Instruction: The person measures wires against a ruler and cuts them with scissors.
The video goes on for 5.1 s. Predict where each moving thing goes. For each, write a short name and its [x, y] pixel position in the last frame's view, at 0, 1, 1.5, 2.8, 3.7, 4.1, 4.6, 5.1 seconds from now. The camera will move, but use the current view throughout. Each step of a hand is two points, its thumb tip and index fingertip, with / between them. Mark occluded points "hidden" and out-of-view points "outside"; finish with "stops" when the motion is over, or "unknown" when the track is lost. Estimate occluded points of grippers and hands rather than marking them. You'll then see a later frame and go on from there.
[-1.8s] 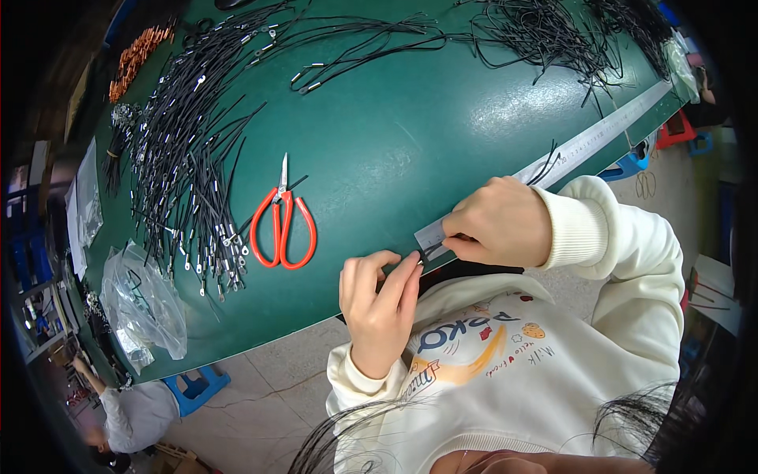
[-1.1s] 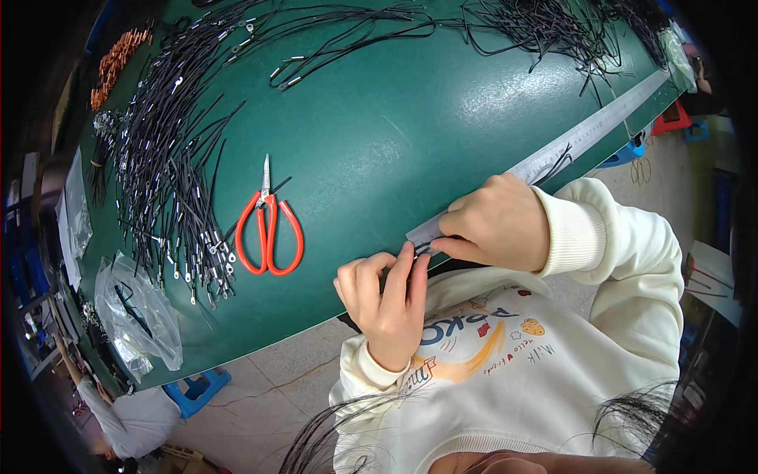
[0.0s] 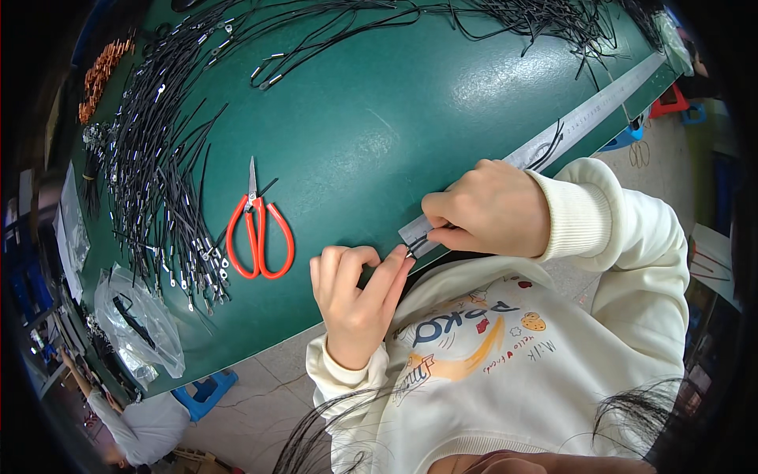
red-handled scissors: [256, 218] [256, 218] [256, 218] [256, 218] [293, 289] [452, 307] [469, 282] [462, 283]
pair of black wires with ring terminals: [422, 242] [422, 241] [449, 227] [458, 219] [439, 205] [388, 251] [384, 261] [370, 265]
left hand: [405, 265]/[399, 251] [405, 257]/[403, 251] [407, 262]/[403, 246] [408, 261]/[404, 249] [324, 284]/[314, 267] [461, 324]/[462, 276] [469, 301]/[461, 261] [462, 299]/[453, 266]
right hand: [442, 235]/[456, 220] [443, 238]/[457, 222] [498, 215]/[510, 215] [512, 184]/[526, 200] [511, 181]/[521, 197] [488, 235]/[498, 249] [483, 251]/[491, 260] [466, 257]/[477, 261]

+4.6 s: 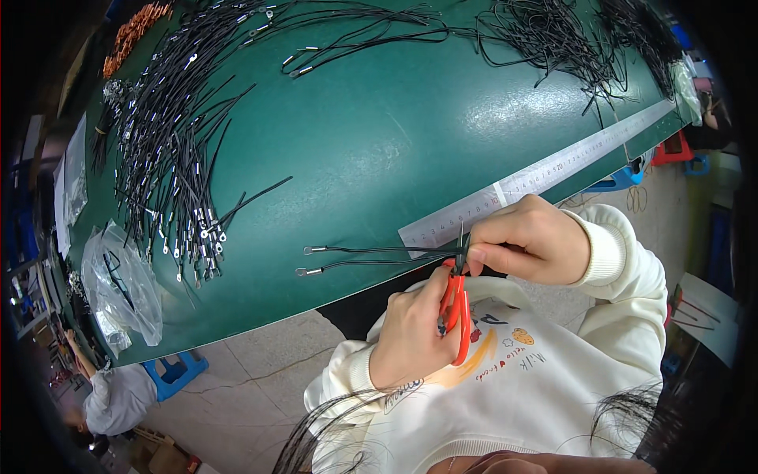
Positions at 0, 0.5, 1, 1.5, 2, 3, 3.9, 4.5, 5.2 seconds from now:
red-handled scissors: [457, 292] [452, 291] [420, 284] [333, 291] [244, 212] stops
pair of black wires with ring terminals: [381, 256] [367, 258] [324, 268] [306, 273] hidden hidden hidden hidden hidden
pair of black wires with ring terminals: [346, 45] [346, 45] [346, 45] [346, 45] [346, 45] [428, 233] [440, 281] [482, 283] [476, 277]
left hand: [455, 311]/[453, 270] [449, 307]/[444, 274] [423, 297]/[426, 270] [338, 296]/[331, 265] [247, 217]/[230, 203] [403, 255]/[401, 230] [366, 304]/[393, 282] [427, 299]/[435, 267] [460, 287]/[467, 277]
right hand: [476, 258]/[482, 269] [460, 262]/[469, 268] [414, 254]/[427, 256] [521, 96]/[510, 93] [409, 56]/[387, 28] [454, 229]/[456, 219] [489, 264]/[492, 249] [536, 277]/[538, 264] [490, 282]/[496, 267]

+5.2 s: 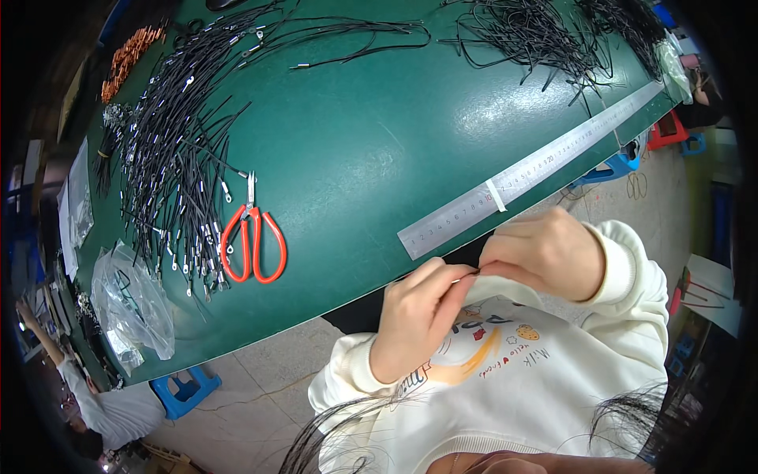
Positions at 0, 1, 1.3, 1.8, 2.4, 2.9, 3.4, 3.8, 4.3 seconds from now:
pair of black wires with ring terminals: [476, 273] [430, 241] [430, 242] [429, 241] [448, 231] [456, 227] [453, 229] [454, 229] [449, 234]
left hand: [462, 285]/[468, 274] [405, 267]/[402, 250] [405, 265]/[404, 250] [406, 266]/[403, 250] [404, 269]/[404, 255] [396, 267]/[398, 254] [396, 269]/[398, 256] [404, 267]/[403, 256] [242, 262]/[230, 242]
right hand: [491, 277]/[495, 262] [454, 239]/[466, 227] [454, 238]/[468, 229] [452, 235]/[466, 230] [499, 213]/[507, 217] [507, 203]/[511, 210] [507, 204]/[515, 210] [507, 202]/[521, 210] [507, 199]/[521, 205]

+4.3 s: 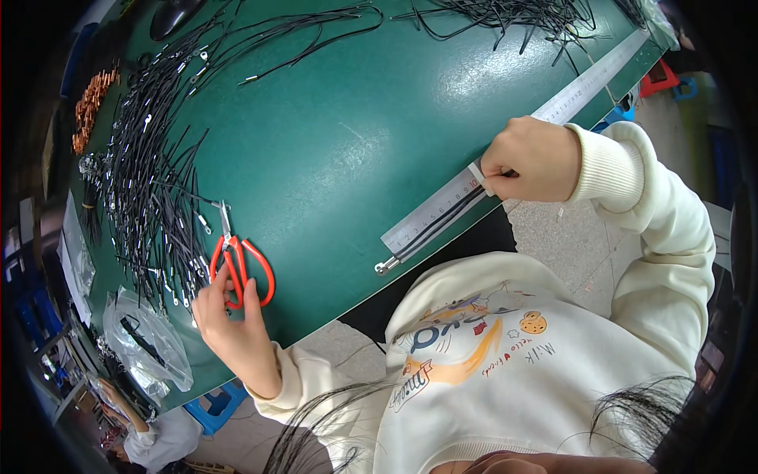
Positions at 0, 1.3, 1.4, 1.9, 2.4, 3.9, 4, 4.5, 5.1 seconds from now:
red-handled scissors: [233, 256] [454, 287] [455, 291] [456, 297] [435, 296] [261, 281] stops
pair of black wires with ring terminals: [438, 225] [364, 282] [362, 287] [358, 305] [357, 272] [437, 221] stops
left hand: [235, 288]/[219, 271] [460, 307]/[436, 255] [461, 308]/[437, 258] [467, 310]/[443, 271] [441, 309]/[420, 272] [385, 267]/[383, 256] [387, 266]/[386, 255] [393, 265]/[389, 256] [386, 266]/[383, 256]
right hand: [495, 180]/[513, 183] [457, 252]/[459, 257] [462, 251]/[465, 257] [458, 264]/[460, 277] [464, 233]/[465, 248] [498, 181]/[503, 185] stops

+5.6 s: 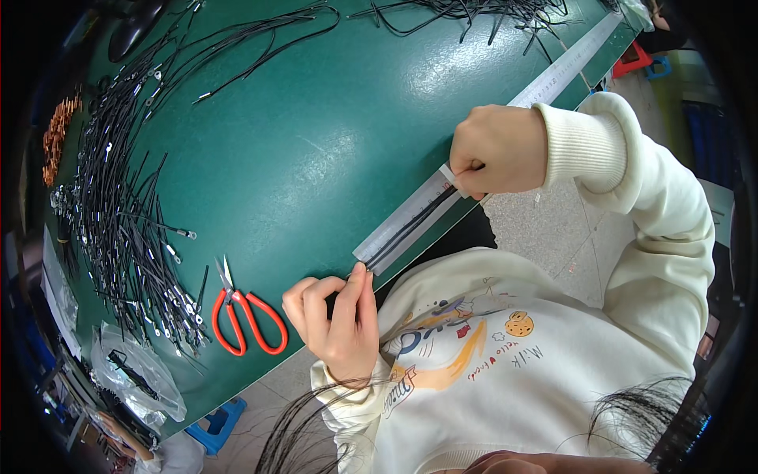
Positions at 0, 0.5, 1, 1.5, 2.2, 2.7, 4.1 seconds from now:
red-handled scissors: [238, 306] [238, 306] [236, 316] [335, 380] [422, 297] [415, 293] [277, 320]
pair of black wires with ring terminals: [410, 228] [406, 227] [391, 239] [323, 267] [323, 297] [316, 303] [239, 281]
left hand: [364, 277]/[359, 269] [261, 335]/[234, 319] [255, 342]/[230, 325] [349, 356]/[341, 334] [428, 306]/[408, 273] [416, 301]/[407, 276] [282, 322]/[272, 307]
right hand: [469, 180]/[483, 190] [467, 177]/[481, 187] [466, 199]/[466, 209] [414, 234]/[426, 246] [417, 259]/[423, 262] [411, 261]/[418, 261] outside

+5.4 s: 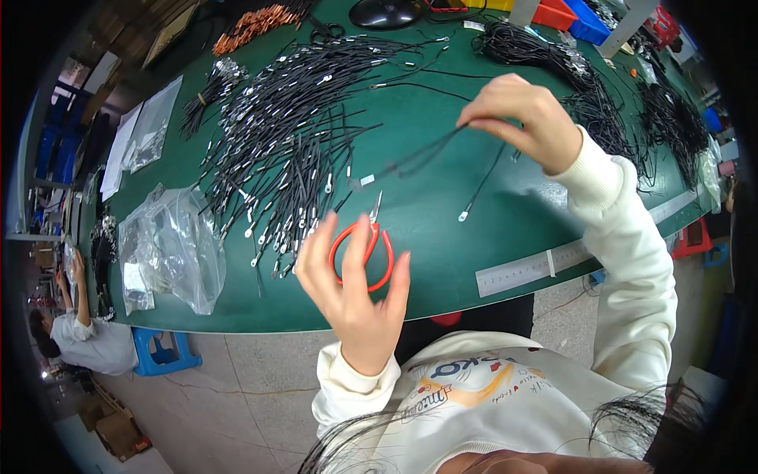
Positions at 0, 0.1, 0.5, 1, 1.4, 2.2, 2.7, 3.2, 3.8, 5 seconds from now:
pair of black wires with ring terminals: [424, 152] [429, 183] [459, 187] [504, 236] [521, 333] [492, 288] [485, 289] [481, 291] [496, 288] [505, 291]
single bent black wire with ring terminal: [507, 140] [488, 157] [484, 139] [479, 120] stops
left hand: [396, 253]/[373, 220] [388, 226]/[357, 191] [413, 248]/[414, 234] [474, 298]/[478, 291] [511, 347]/[512, 338] [461, 302]/[463, 284] [459, 301]/[468, 289] stops
right hand: [474, 127]/[468, 120] [470, 153]/[464, 147] [474, 211]/[421, 178] [539, 269]/[537, 251] [519, 350]/[520, 327] [511, 287]/[513, 285] [499, 288]/[510, 284] [497, 290]/[510, 285] [526, 288]/[529, 291] [552, 272]/[560, 282]

